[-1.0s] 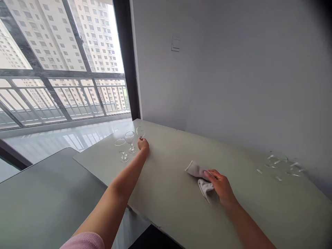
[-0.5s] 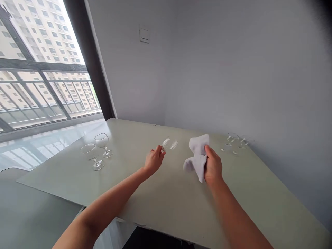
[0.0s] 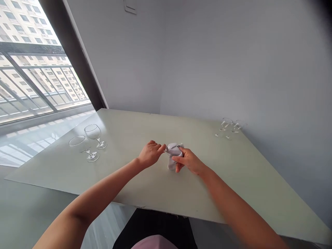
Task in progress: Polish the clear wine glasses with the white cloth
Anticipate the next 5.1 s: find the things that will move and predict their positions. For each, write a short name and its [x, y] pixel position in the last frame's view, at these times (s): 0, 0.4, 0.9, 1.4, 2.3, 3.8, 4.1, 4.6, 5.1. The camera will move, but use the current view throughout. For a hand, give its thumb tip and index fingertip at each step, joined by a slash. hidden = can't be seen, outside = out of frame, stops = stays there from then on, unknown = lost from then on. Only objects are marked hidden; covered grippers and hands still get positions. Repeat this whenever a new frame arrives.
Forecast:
clear wine glass: [170, 149] [172, 157] [175, 160] [176, 164] [176, 161] [167, 153] [164, 155] [174, 147] [177, 139]
white cloth: [175, 154] [176, 161] [178, 168] [179, 172] [180, 166] [194, 143] [170, 149] [178, 143] [174, 144]
left hand: [163, 150]/[164, 150] [168, 162]/[167, 159] [172, 165]/[171, 157] [172, 170]/[172, 160] [168, 163]/[169, 163] [162, 160]/[161, 166] [161, 160]/[161, 164] [166, 154]/[169, 143] [169, 149]/[171, 137]
right hand: [173, 156]/[169, 153] [174, 170]/[171, 169] [179, 165]/[175, 166] [181, 166]/[178, 170] [180, 167]/[178, 169] [195, 151]/[188, 144] [172, 168]/[167, 160] [182, 140]/[178, 140] [172, 144]/[169, 142]

